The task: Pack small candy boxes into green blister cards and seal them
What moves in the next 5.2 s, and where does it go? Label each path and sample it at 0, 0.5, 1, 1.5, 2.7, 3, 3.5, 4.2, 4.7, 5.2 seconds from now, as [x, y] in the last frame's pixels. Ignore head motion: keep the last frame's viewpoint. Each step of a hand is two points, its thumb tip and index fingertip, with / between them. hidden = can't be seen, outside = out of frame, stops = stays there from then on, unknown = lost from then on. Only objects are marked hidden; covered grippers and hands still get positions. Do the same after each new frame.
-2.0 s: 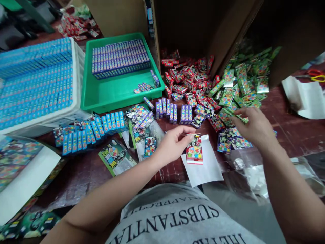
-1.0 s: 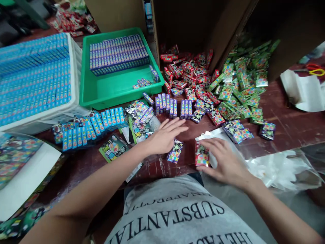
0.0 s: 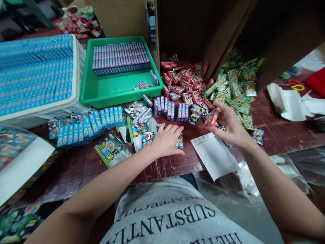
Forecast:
red candy box: [213, 119] [169, 143] [165, 150] [162, 153] [159, 150] [163, 148] [157, 147] stops
purple candy box: [179, 140] [157, 144] [153, 145] [148, 145] [148, 145] [148, 145] [148, 145] hidden hidden [142, 162]
green candy box: hidden hidden [215, 115] [176, 145] [171, 153] [171, 147] [165, 147] stops
blue candy box: [148, 139] [148, 139] [148, 139] [148, 139] [148, 139] [148, 139] [148, 139] [123, 156] [113, 183] [118, 173]
green blister card: [113, 150] [113, 150] [113, 150] [116, 167] [106, 158] [106, 158] [110, 165] [91, 189] [95, 192] [102, 184]
left hand: [184, 152]/[183, 128] [158, 154]/[163, 128] [169, 158]/[168, 136] [125, 184]/[135, 148] [157, 158]/[162, 137] [162, 160]/[163, 135] [86, 180]/[115, 164] [99, 203]/[93, 176] [100, 206]/[99, 174] [109, 196]/[106, 168]
right hand: [206, 128]/[212, 105] [174, 158]/[167, 129] [217, 120]/[220, 114] [174, 156]/[178, 138] [177, 160]/[166, 143] [176, 159]/[167, 134] [176, 160]/[172, 130] [127, 168]/[119, 148] [124, 195]/[111, 173] [143, 183]/[121, 153]

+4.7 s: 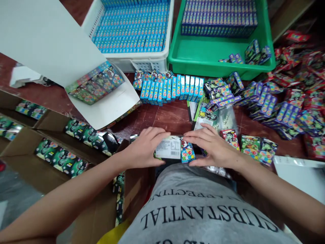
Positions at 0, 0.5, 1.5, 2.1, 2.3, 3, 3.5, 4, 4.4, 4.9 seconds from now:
red candy box: [231, 140] [231, 140] [231, 140] [231, 140] [231, 142] [222, 140] [220, 149] [207, 140] [225, 150] hidden
green candy box: [250, 147] [250, 147] [250, 147] [250, 147] [250, 147] [250, 147] [250, 147] [257, 144] [241, 147] [266, 144]
blue candy box: [187, 150] [184, 142] hidden hidden hidden hidden hidden hidden hidden hidden
green blister card: [164, 147] [167, 143] [180, 142] [188, 144] [186, 143] [194, 144] [194, 147] [193, 149] [201, 157] [219, 156]
left hand: [164, 160]/[170, 134] [170, 156]/[173, 131] [182, 157]/[186, 129] [190, 157]/[195, 130] [188, 155]/[194, 131] [195, 157]/[201, 131] [196, 158]/[204, 135] [201, 163]/[198, 128] [218, 149]/[216, 137] [242, 139]/[232, 135]
right hand: [193, 166]/[184, 140] [211, 166]/[204, 126] [211, 159]/[210, 138] [216, 170]/[210, 144] [235, 155]/[229, 128] [227, 153]/[224, 128] [223, 162]/[220, 137] [252, 157]/[251, 127] [245, 159]/[228, 133] [273, 156]/[249, 128]

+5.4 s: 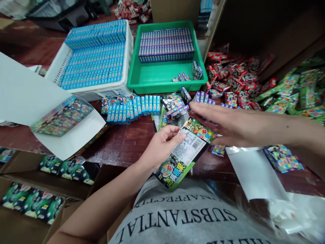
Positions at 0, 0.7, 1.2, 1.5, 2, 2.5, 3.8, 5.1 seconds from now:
green blister card: [182, 156] [191, 160] [214, 168] [218, 172] [226, 186] [225, 186] [151, 183] [112, 172]
left hand: [187, 136]/[184, 133] [180, 140]/[178, 134] [193, 138]/[191, 138] [207, 140]/[203, 142] [251, 175]/[251, 175] [251, 174]/[249, 175] [145, 144]/[146, 117] [138, 147]/[135, 135]
right hand: [211, 140]/[191, 112] [200, 145]/[200, 135] [209, 146]/[206, 144] [219, 147]/[215, 147] [251, 144]/[239, 139] [278, 144]/[273, 145] [222, 142]/[227, 120] [154, 144]/[155, 130]

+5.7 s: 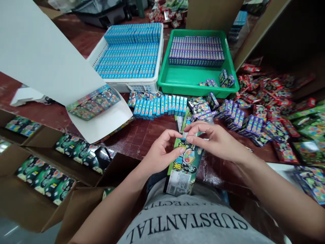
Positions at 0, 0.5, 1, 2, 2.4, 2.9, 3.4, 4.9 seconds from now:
green blister card: [184, 167] [183, 165] [184, 166] [166, 170] [97, 100] [91, 107] stops
green blister card: [192, 131] [192, 131] [192, 131] [192, 131] [192, 131] [189, 128] [174, 148] [178, 143]
left hand: [186, 151]/[181, 140] [184, 149]/[183, 137] [187, 150]/[186, 143] [162, 162]/[177, 152] [96, 105]/[92, 97] [168, 120]/[165, 115] [181, 137]/[184, 133] [176, 134]/[175, 130]
right hand: [190, 140]/[189, 141] [198, 149]/[198, 126] [201, 152]/[195, 135] [180, 152]/[168, 142] [175, 128]/[172, 113] [189, 151]/[189, 140] [194, 152]/[186, 136] [185, 130]/[185, 122]

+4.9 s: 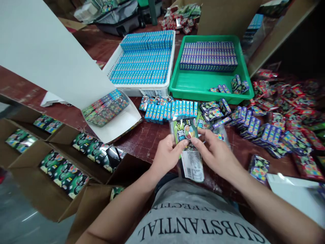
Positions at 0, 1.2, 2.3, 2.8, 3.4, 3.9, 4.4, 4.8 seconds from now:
purple candy box: [258, 168] [258, 168] hidden [251, 169] [243, 168] stops
green blister card: [188, 149] [189, 148] [175, 141] stops
blue candy box: hidden hidden hidden hidden [240, 156] [237, 156] [234, 157] [231, 159]
red candy box: [308, 167] [308, 167] [308, 167] [308, 167] [305, 152] [259, 175] [256, 178] [256, 178]
left hand: [188, 140]/[186, 136] [197, 144]/[187, 137] [176, 136]/[160, 119] [196, 109]/[199, 92] [229, 158]/[244, 146] [244, 187]/[266, 156] [227, 164]/[244, 149] [225, 166]/[243, 152]
right hand: [197, 137]/[196, 129] [199, 143]/[196, 143] [232, 158]/[238, 138] [244, 177]/[246, 148] [305, 158]/[317, 150] [272, 174]/[264, 160] outside outside

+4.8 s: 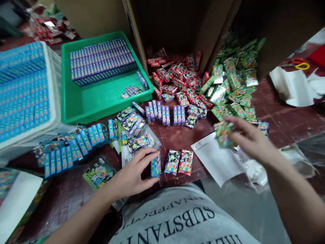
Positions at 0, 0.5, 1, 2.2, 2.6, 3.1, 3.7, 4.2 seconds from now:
purple candy box: [172, 162] [172, 162] hidden [169, 179] hidden hidden hidden hidden
green blister card: [103, 180] [103, 178] [118, 197] [142, 188] [144, 188] [144, 188] [145, 185] [143, 180]
red candy box: [186, 162] [185, 166] hidden [180, 176] [172, 177] [172, 182] [169, 174] hidden
green candy box: [224, 134] [208, 150] [193, 166] hidden hidden [180, 181] [175, 173] [167, 172]
left hand: [155, 174]/[161, 153] [146, 194]/[152, 163] [131, 211]/[126, 180] [161, 201]/[152, 171] [162, 202]/[154, 172] [162, 203]/[156, 172] [165, 198]/[156, 169] [161, 192]/[151, 166]
right hand: [226, 133]/[224, 120] [180, 178]/[179, 150] [163, 179]/[159, 164] [176, 191]/[164, 174] [171, 193]/[160, 175] [180, 192]/[164, 175] [181, 187]/[166, 163] [176, 186]/[158, 165]

